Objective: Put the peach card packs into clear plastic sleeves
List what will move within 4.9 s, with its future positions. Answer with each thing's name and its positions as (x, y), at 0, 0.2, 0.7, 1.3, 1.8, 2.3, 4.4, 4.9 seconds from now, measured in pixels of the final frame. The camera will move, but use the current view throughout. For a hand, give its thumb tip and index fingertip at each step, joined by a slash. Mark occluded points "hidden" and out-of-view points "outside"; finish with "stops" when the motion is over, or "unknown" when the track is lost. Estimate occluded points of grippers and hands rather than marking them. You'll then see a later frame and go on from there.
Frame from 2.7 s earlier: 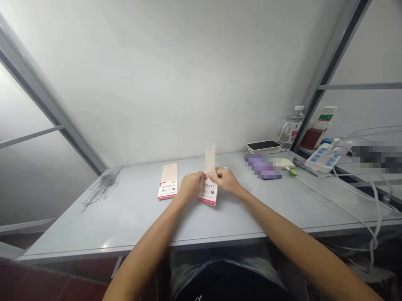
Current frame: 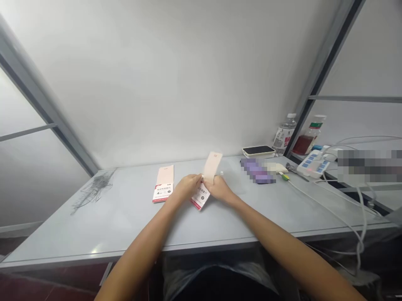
peach card pack with red and white label: (207, 181) (206, 181) (202, 180) (204, 175) (199, 173) (163, 184) (162, 184) (159, 181)
clear plastic sleeve: (207, 179) (206, 179) (203, 179) (204, 174) (210, 173) (221, 173) (230, 180) (229, 178)
left hand: (199, 179)/(201, 183) (199, 180)/(200, 186) (194, 174)/(195, 179) (193, 172)/(200, 175) (190, 168)/(192, 172) (158, 182)/(157, 184) (165, 186)/(155, 183) (162, 182)/(155, 179)
right hand: (204, 182)/(202, 187) (204, 183)/(204, 190) (199, 183)/(195, 184) (202, 179)/(202, 172) (207, 171)/(211, 170) (224, 167)/(224, 165) (232, 176)/(236, 178) (228, 166)/(230, 167)

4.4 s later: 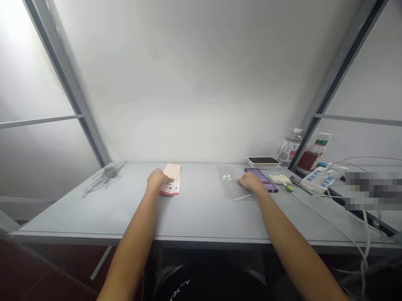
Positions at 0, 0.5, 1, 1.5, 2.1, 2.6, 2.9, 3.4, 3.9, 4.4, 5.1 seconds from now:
peach card pack with red and white label: (170, 178) (168, 175) (202, 179) (198, 178) (200, 180) (202, 176) (201, 175) (205, 176) (208, 172) (198, 167) (197, 165)
clear plastic sleeve: (235, 183) (234, 179) (219, 179) (221, 180) (222, 174) (218, 180) (217, 180) (218, 183) (221, 176) (214, 173) (213, 169)
left hand: (173, 181)/(163, 177) (170, 176)/(164, 173) (204, 178)/(204, 170) (199, 177)/(198, 168) (203, 177)/(203, 166) (202, 171)/(198, 168) (200, 169)/(197, 166) (204, 171)/(200, 165) (208, 176)/(208, 175) (198, 168)/(196, 168) (193, 166)/(191, 167)
right hand: (237, 180)/(241, 182) (234, 169)/(236, 170) (220, 172)/(222, 174) (219, 170)/(224, 172) (224, 167)/(225, 164) (211, 175)/(209, 170) (211, 175)/(211, 172) (206, 177)/(209, 175) (210, 175)/(212, 170) (206, 181)/(207, 174) (204, 182)/(206, 175)

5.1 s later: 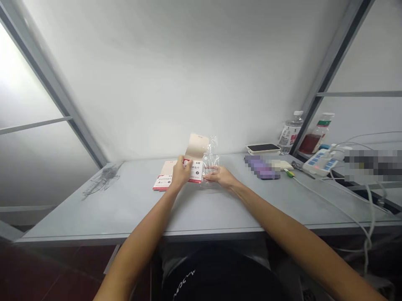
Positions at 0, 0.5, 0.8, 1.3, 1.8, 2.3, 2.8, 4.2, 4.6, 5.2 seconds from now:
peach card pack with red and white label: (195, 158) (194, 155) (196, 155) (198, 160) (203, 167) (200, 171) (200, 171) (201, 169) (200, 168) (205, 170)
clear plastic sleeve: (212, 161) (213, 158) (212, 158) (214, 161) (220, 168) (219, 169) (216, 168) (217, 171) stops
left hand: (191, 160)/(189, 160) (191, 159)/(189, 160) (194, 160)/(192, 161) (201, 165)/(199, 164) (204, 168)/(202, 173) (200, 163)/(197, 172) (200, 162)/(199, 168) (205, 172)/(204, 170) (204, 172)/(202, 169) (200, 167)/(204, 170)
right hand: (204, 176)/(205, 168) (205, 173)/(206, 166) (204, 173)/(206, 167) (211, 162)/(210, 162) stops

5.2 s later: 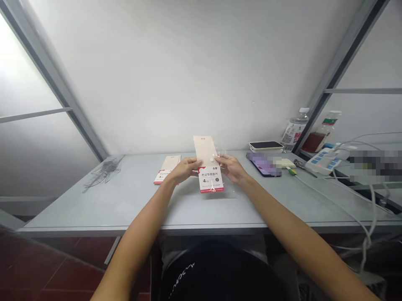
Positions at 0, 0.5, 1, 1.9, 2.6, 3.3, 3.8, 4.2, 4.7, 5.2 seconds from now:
peach card pack with red and white label: (208, 165) (208, 164) (212, 173) (210, 164) (210, 164) (211, 165) (212, 165) (211, 166) (205, 167) (201, 176)
clear plastic sleeve: (220, 169) (219, 166) (214, 175) (209, 162) (210, 163) (211, 164) (212, 164) (211, 165) (205, 166) (201, 175)
left hand: (204, 161)/(207, 164) (204, 159)/(208, 161) (210, 166)/(208, 168) (204, 156)/(202, 162) (206, 159)/(207, 167) (206, 158)/(207, 166) (206, 160)/(207, 166) (206, 161)/(205, 168) (202, 161)/(197, 169) (192, 165)/(185, 168)
right hand: (214, 158)/(215, 157) (214, 156)/(212, 159) (213, 157)/(210, 159) (207, 165)/(209, 162) (209, 162)/(209, 160) (210, 161)/(209, 161) (211, 163)/(211, 165) (210, 163)/(210, 166) (206, 164)/(207, 167) (213, 170)/(212, 167)

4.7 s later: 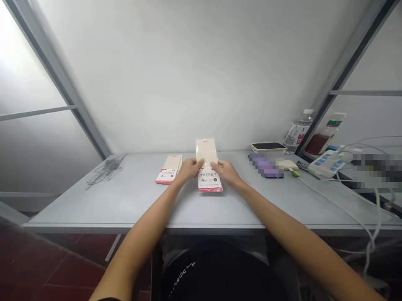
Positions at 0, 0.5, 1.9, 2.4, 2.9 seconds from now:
peach card pack with red and white label: (209, 166) (204, 176) stops
peach card pack with red and white label: (169, 168) (169, 168) (173, 161) (181, 150) (207, 165)
clear plastic sleeve: (209, 166) (204, 175) stops
clear plastic sleeve: hidden (234, 172) hidden (237, 152) (224, 158)
left hand: (205, 160)/(200, 169) (195, 165)/(188, 167) (173, 165)/(172, 163) (181, 156)/(173, 143) (209, 165)/(201, 148)
right hand: (210, 163)/(210, 167) (215, 170)/(215, 167) unknown

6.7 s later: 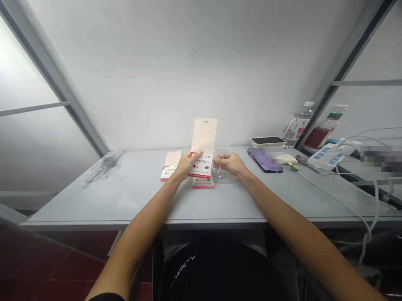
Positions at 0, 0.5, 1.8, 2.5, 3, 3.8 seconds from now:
peach card pack with red and white label: (203, 149) (197, 144) (192, 142) (192, 140) (200, 147) (183, 139)
clear plastic sleeve: (222, 166) (219, 165) (216, 163) (218, 162) (221, 160) (218, 156)
left hand: (203, 152)/(200, 160) (198, 149)/(194, 158) (194, 146)/(193, 152) (193, 145)/(193, 151) (199, 150)/(198, 158) (187, 142)/(185, 148)
right hand: (211, 159)/(216, 161) (211, 158)/(213, 161) (211, 159)/(214, 144) (215, 151)/(212, 154) (215, 151)/(212, 153) (213, 159)/(213, 154)

